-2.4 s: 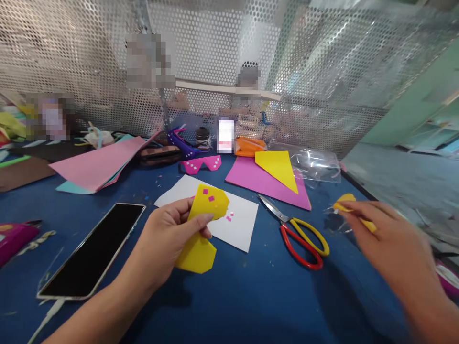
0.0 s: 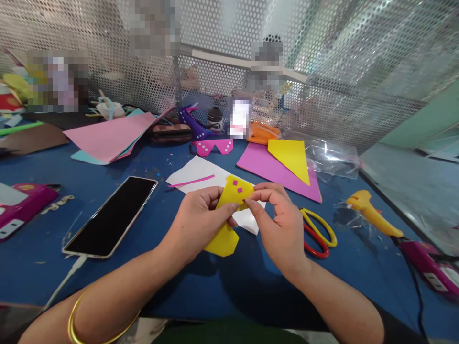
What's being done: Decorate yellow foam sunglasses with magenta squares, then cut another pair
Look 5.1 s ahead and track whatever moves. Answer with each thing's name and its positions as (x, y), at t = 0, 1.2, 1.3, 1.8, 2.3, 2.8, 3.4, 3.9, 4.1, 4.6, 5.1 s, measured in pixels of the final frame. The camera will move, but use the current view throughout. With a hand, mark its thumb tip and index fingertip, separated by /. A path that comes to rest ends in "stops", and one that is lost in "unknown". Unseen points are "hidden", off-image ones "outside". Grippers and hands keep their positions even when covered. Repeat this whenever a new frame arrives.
yellow foam sunglasses: (228, 212) (230, 214) (230, 214) (227, 213) (228, 214) (227, 214) (228, 214) (229, 218) (232, 224) stops
small magenta foam square: (245, 201) (246, 201) (245, 201) (243, 199) (244, 199) (244, 200) (243, 201) (246, 204) (249, 212) (249, 217) (250, 218)
left hand: (243, 203)/(241, 203) (244, 207)/(243, 206) (244, 206)/(243, 205) (245, 203)/(243, 204) (244, 203)/(242, 203) (244, 205)/(241, 206) (247, 204)/(244, 205) (247, 206)/(243, 209) (251, 213)/(247, 216) (254, 215)/(246, 221) (253, 217)/(247, 223)
right hand: (249, 198)/(251, 202) (254, 200)/(255, 197) (263, 199)/(261, 193) (261, 230)/(247, 207) (268, 226)/(255, 205) (268, 228)/(255, 209) (261, 233)/(249, 210) (257, 203)/(256, 206) (248, 212)/(250, 215) (250, 216)/(251, 221) (250, 217)/(252, 222)

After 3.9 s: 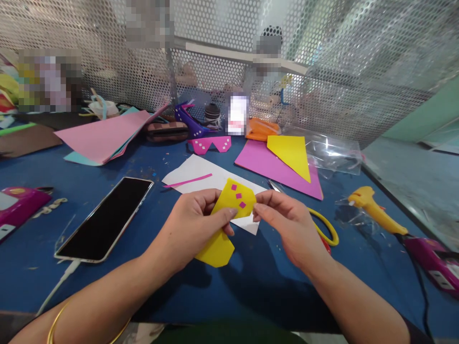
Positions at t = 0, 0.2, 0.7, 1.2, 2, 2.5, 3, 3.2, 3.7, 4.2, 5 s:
yellow foam sunglasses: (225, 220) (229, 226) (228, 229) (229, 229) (226, 226) (252, 176) (246, 172) (244, 172) (245, 172) (244, 182) (239, 220)
small magenta foam square: (242, 204) (246, 213) (247, 218) (247, 220) (247, 211) (277, 178) (269, 180) (267, 181) (268, 181) (270, 184) hidden
left hand: (243, 208)/(240, 210) (248, 214)/(244, 218) (251, 217)/(243, 223) (250, 219)/(244, 225) (243, 195)/(243, 207) (217, 176)/(213, 185) (213, 175)/(208, 167) (210, 177)/(206, 166) (213, 172)/(208, 162) (221, 178)/(218, 187) (241, 211)/(243, 223)
right hand: (254, 203)/(253, 206) (245, 214)/(247, 216) (247, 217)/(248, 222) (248, 218)/(250, 224) (253, 203)/(253, 219) (282, 181)/(278, 187) (275, 185)/(271, 189) (271, 187)/(267, 192) (270, 188)/(267, 192) (273, 188)/(270, 191) (253, 205)/(243, 206)

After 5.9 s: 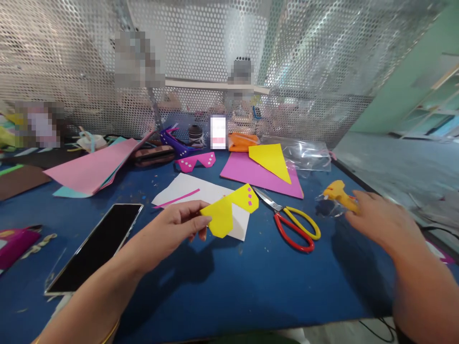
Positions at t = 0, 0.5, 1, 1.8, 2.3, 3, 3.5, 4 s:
yellow foam sunglasses: (230, 207) (233, 214) (232, 225) (236, 215) (232, 215) (221, 208) stops
yellow hot glue gun: (344, 199) (342, 197) (389, 187) (261, 198) (260, 199) (249, 243) stops
small magenta foam square: (250, 203) (252, 213) (251, 231) hidden hidden hidden hidden hidden
left hand: (214, 216)/(219, 218) (211, 214)/(215, 225) (213, 215)/(209, 235) (210, 200)/(206, 199) (220, 212)/(221, 214) (217, 212)/(216, 216) stops
right hand: (346, 205)/(344, 199) (346, 204)/(344, 200) (345, 186)/(359, 196) (246, 212)/(254, 212) (245, 210)/(249, 209) (236, 243)/(242, 238) (236, 242)/(241, 235) (238, 241)/(237, 232)

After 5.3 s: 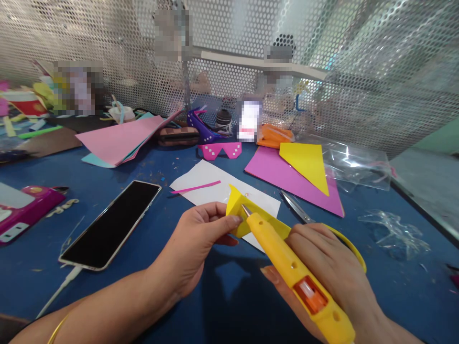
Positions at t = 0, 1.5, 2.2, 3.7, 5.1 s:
yellow foam sunglasses: (253, 210) (254, 210) (254, 210) (239, 188) (224, 177)
yellow hot glue gun: (294, 270) (295, 271) (295, 273) hidden (424, 237)
small magenta foam square: hidden hidden hidden (261, 209) (249, 191)
left hand: (246, 216)/(242, 220) (245, 215)/(243, 220) (246, 217)/(244, 220) (212, 189)/(214, 182) (200, 180)/(197, 177)
right hand: (270, 257)/(274, 246) (268, 259)/(271, 245) (269, 260)/(279, 260) unknown

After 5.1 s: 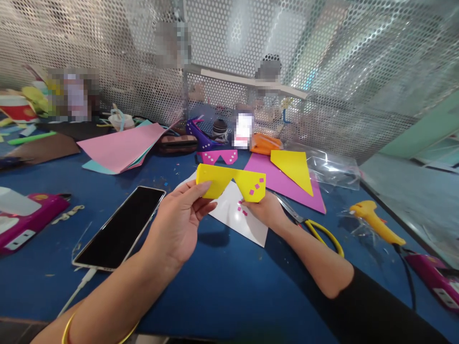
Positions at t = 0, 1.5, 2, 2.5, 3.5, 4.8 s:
yellow foam sunglasses: (231, 181) (251, 216) (247, 215) (247, 215) (244, 211) (263, 233)
left hand: (211, 183)/(209, 181) (253, 212)/(250, 213) (252, 213)/(248, 216) (253, 212)/(247, 215) (252, 215)/(250, 215) (260, 226)/(254, 220)
right hand: (242, 199)/(244, 193) (254, 204)/(254, 208) (252, 205)/(252, 209) (256, 204)/(256, 206) (252, 209)/(250, 214) (269, 217)/(265, 226)

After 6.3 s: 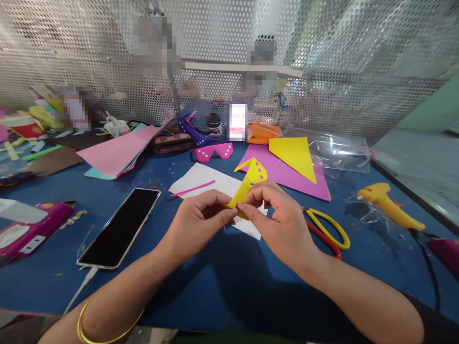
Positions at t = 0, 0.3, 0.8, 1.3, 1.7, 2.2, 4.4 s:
yellow foam sunglasses: (247, 187) (248, 189) (244, 186) (247, 184) (247, 185) (248, 185) (242, 212)
small magenta foam square: hidden hidden (263, 172) (268, 175) (268, 175) (269, 175) (251, 237)
small magenta foam square: (237, 206) (237, 207) (229, 201) (228, 202) (229, 204) (229, 204) (224, 184)
left hand: (240, 210)/(238, 211) (240, 211)/(239, 214) (232, 202)/(231, 210) (228, 202)/(230, 209) (229, 207)/(228, 209) (228, 206)/(229, 211) (228, 192)/(222, 194)
right hand: (242, 203)/(249, 211) (242, 204)/(249, 211) (251, 196)/(255, 194) (246, 200)/(251, 201) (246, 201)/(251, 200) (246, 202)/(250, 201) (386, 166)/(388, 162)

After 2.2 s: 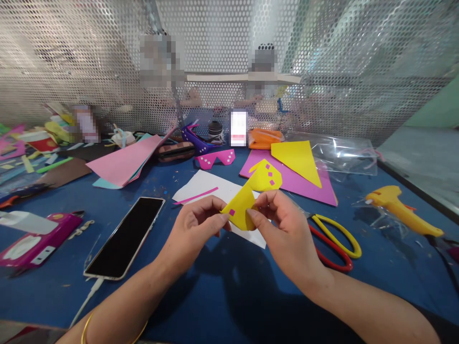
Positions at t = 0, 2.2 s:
yellow foam sunglasses: (250, 192) (245, 220)
small magenta foam square: (272, 183) (255, 247)
small magenta foam square: (232, 212) (227, 192)
left hand: (232, 215)/(233, 219) (231, 201)/(225, 202)
right hand: (249, 210)/(253, 208) (394, 169)/(397, 164)

